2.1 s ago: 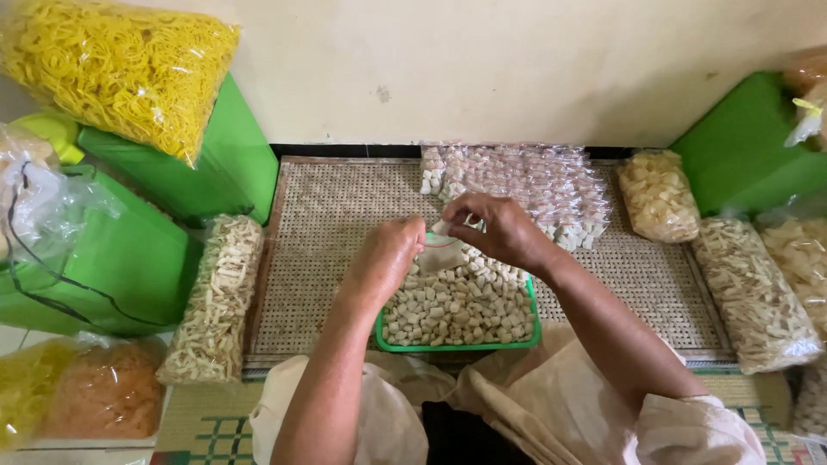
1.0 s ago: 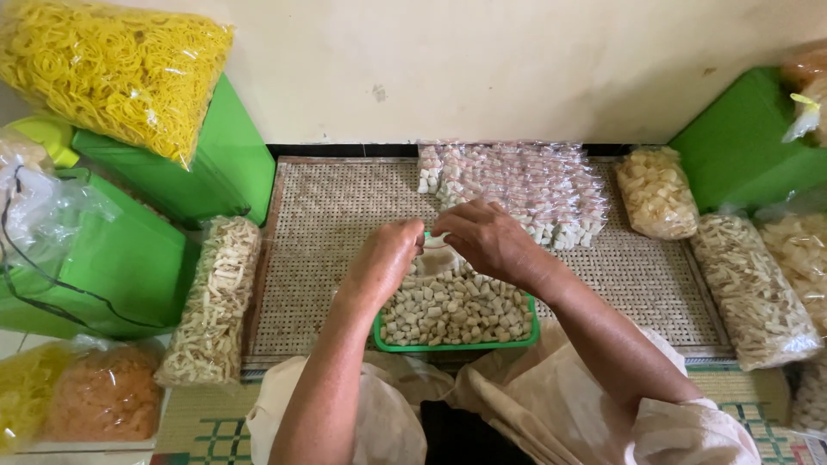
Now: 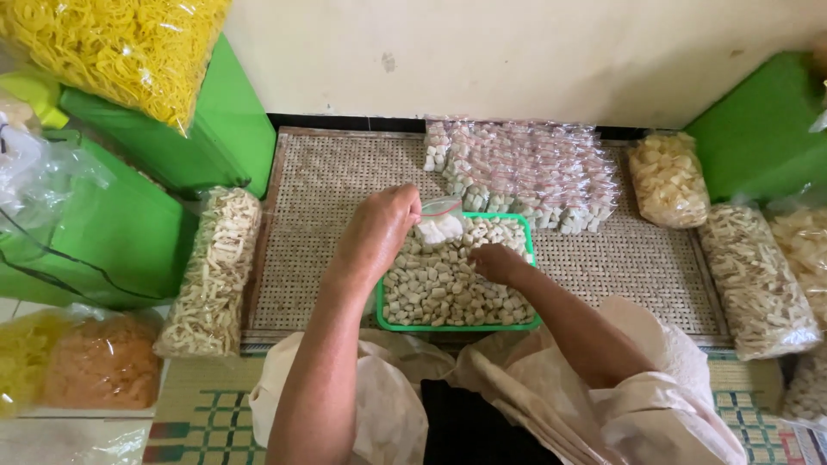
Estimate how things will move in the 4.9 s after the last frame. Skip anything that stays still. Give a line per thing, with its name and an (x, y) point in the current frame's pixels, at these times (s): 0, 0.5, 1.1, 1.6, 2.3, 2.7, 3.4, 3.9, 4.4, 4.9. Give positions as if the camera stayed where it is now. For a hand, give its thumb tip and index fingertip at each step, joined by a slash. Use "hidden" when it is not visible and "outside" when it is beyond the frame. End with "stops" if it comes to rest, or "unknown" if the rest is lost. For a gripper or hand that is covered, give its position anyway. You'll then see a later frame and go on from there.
small clear zip bag: (439, 222) (431, 223) (435, 222) (432, 221) (430, 217) (428, 218) (443, 235) (445, 243) (446, 233) (440, 234)
left hand: (415, 218)/(411, 219) (407, 216)/(403, 223) (407, 216)/(405, 223) (405, 216)/(404, 224) (400, 216)/(399, 221) (403, 219)/(397, 221) (419, 232)/(413, 236) (417, 233)/(422, 229) (422, 232)/(420, 230) (417, 226)/(411, 228)
right hand: (476, 269)/(472, 262) (448, 281)/(445, 275) (464, 296)/(454, 288) (463, 281)/(465, 275) (433, 254)/(438, 251) (436, 254)/(430, 245) (457, 221)/(457, 208) (450, 231)/(451, 220) (435, 236)/(435, 207) (440, 234)/(428, 202)

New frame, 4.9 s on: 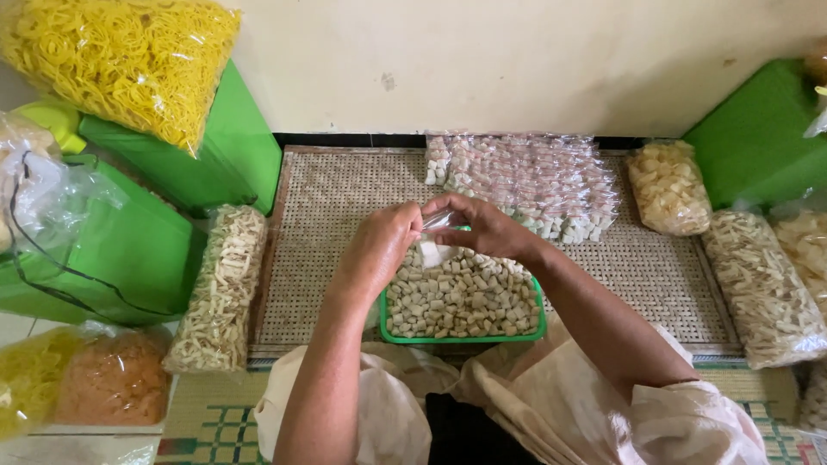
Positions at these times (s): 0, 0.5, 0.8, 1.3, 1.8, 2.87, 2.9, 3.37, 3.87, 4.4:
small clear zip bag: (437, 243) (420, 229) (419, 226) (417, 230) (423, 238) (423, 243) (423, 243) (429, 244) (431, 237) (447, 157)
left hand: (415, 236)/(409, 237) (400, 231)/(395, 229) (398, 230)/(392, 229) (398, 226)/(395, 232) (406, 229)/(403, 233) (407, 231)/(405, 231) (407, 231)/(405, 232) (411, 232)/(414, 221) (414, 229)/(413, 224) (365, 212)/(349, 180)
right hand: (437, 243)/(425, 213) (449, 268)/(443, 261) (448, 276)/(444, 269) (439, 218)/(442, 206) (433, 219)/(430, 207) (427, 234)/(423, 230) (426, 233)/(424, 230) (432, 233)/(430, 225) (438, 222)/(434, 213) (460, 149)/(461, 144)

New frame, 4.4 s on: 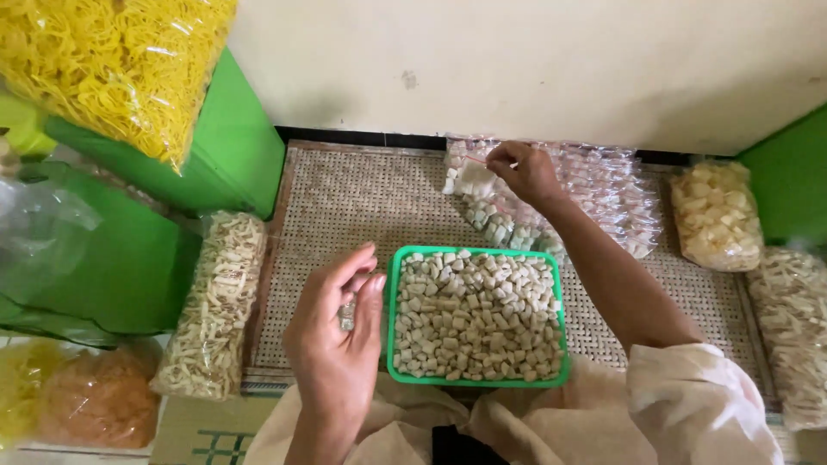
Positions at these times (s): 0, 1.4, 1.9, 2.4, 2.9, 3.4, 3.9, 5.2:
small clear zip bag: (476, 180) (454, 184) (453, 190) (460, 179) stops
right hand: (491, 167)/(492, 162) (459, 180)/(460, 176) (464, 181)/(462, 178) (470, 173)/(461, 169) (542, 189)/(531, 188) (630, 297)/(630, 284) (655, 307)/(647, 296) (653, 312)/(644, 299)

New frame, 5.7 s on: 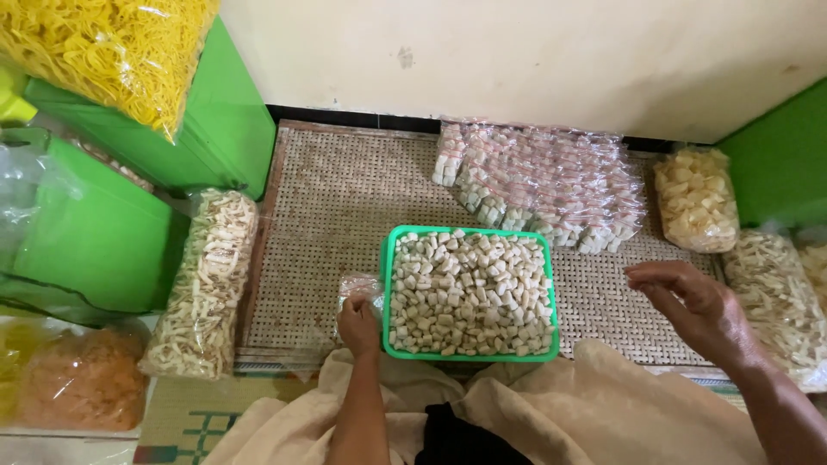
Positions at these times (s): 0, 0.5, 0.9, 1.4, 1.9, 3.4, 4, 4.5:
small clear zip bag: (362, 294) (365, 295) (384, 284) (552, 285) (586, 290) (552, 279) (548, 278) (520, 284)
left hand: (367, 305)/(364, 301) (355, 295)/(352, 299) (379, 272)/(370, 273) (508, 272)/(476, 269) (527, 273)/(532, 263) (487, 254)/(483, 260) (487, 273)/(506, 256) (472, 265)/(478, 269)
right hand: (647, 291)/(636, 277) (644, 286)/(630, 269) (616, 284)/(602, 269) (545, 281)/(536, 250) (549, 261)/(546, 241) (519, 288)/(514, 267) (531, 263)/(528, 267) (510, 276)/(507, 268)

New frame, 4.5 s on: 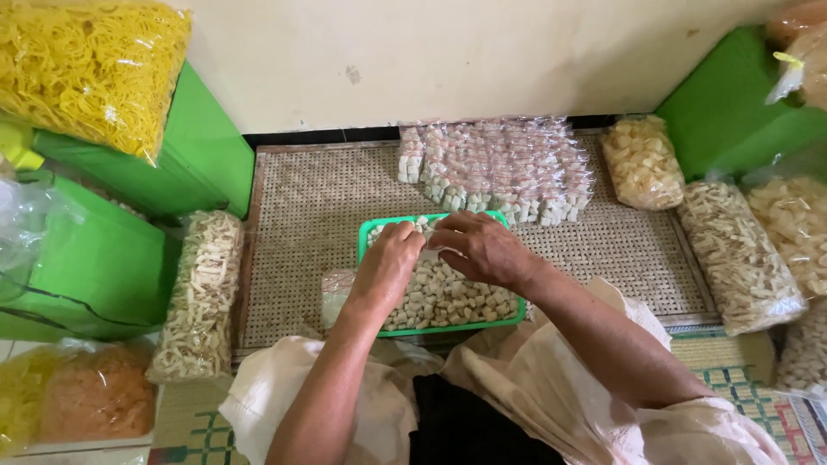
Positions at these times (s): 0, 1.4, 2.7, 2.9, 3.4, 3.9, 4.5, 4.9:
small clear zip bag: (428, 249) (392, 239) (427, 253) (426, 252) (419, 237) (420, 236) (418, 234) (417, 228)
white pillow-shaped snack piece: hidden hidden (419, 231) (420, 245) (414, 249) (415, 250) (414, 247) (411, 242)
left hand: (412, 250)/(416, 252) (368, 244)/(370, 243) (408, 259)/(409, 254) (407, 256)/(408, 251) (402, 245)/(401, 240) (403, 246)/(403, 242) (404, 244)/(403, 240) (401, 239)/(399, 235)
right hand: (441, 252)/(437, 246) (423, 272)/(419, 263) (425, 237)/(427, 234) (427, 236)/(423, 236) (438, 252)/(434, 231) (436, 248)/(434, 235) (421, 244)/(419, 220) (409, 259)/(415, 214)

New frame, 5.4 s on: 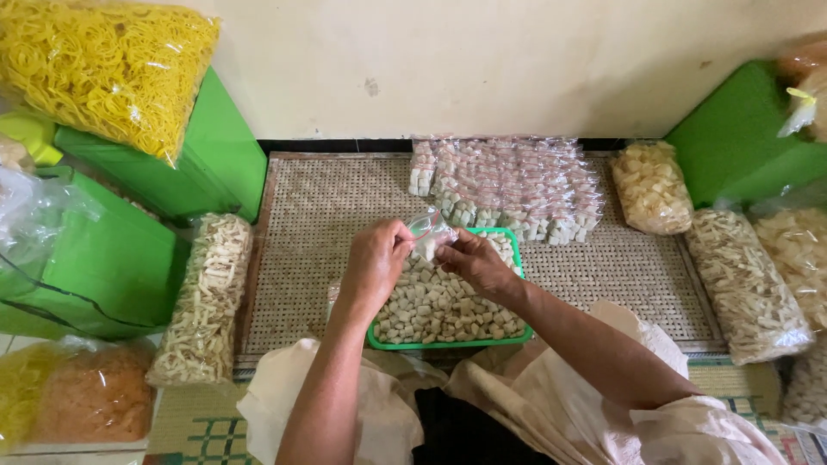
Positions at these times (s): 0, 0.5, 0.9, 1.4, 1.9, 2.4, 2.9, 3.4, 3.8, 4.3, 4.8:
small clear zip bag: (429, 236) (428, 238) (424, 231) (421, 234) (425, 245) (430, 256) (428, 264) (429, 263) (430, 248) (429, 244) (422, 238)
white pillow-shaped snack piece: hidden hidden hidden hidden (458, 219) (418, 241) (418, 245) hidden hidden hidden hidden
left hand: (412, 248)/(410, 242) (411, 246)/(410, 243) (402, 243)/(404, 238) (400, 244)/(401, 241) (403, 251)/(403, 249) (410, 261)/(411, 257) (409, 260)/(413, 258) (412, 261)/(415, 258) (409, 246)/(411, 251) (409, 250)/(409, 248) (400, 242)/(402, 242)
right hand: (434, 250)/(438, 243) (443, 242)/(442, 240) (454, 274)/(449, 269) (465, 308)/(463, 299) (469, 231)/(469, 215) (422, 237)/(424, 233) (437, 239)/(423, 247) (443, 261)/(421, 252) (460, 251)/(453, 234) (449, 256)/(449, 241) (441, 250)/(440, 227)

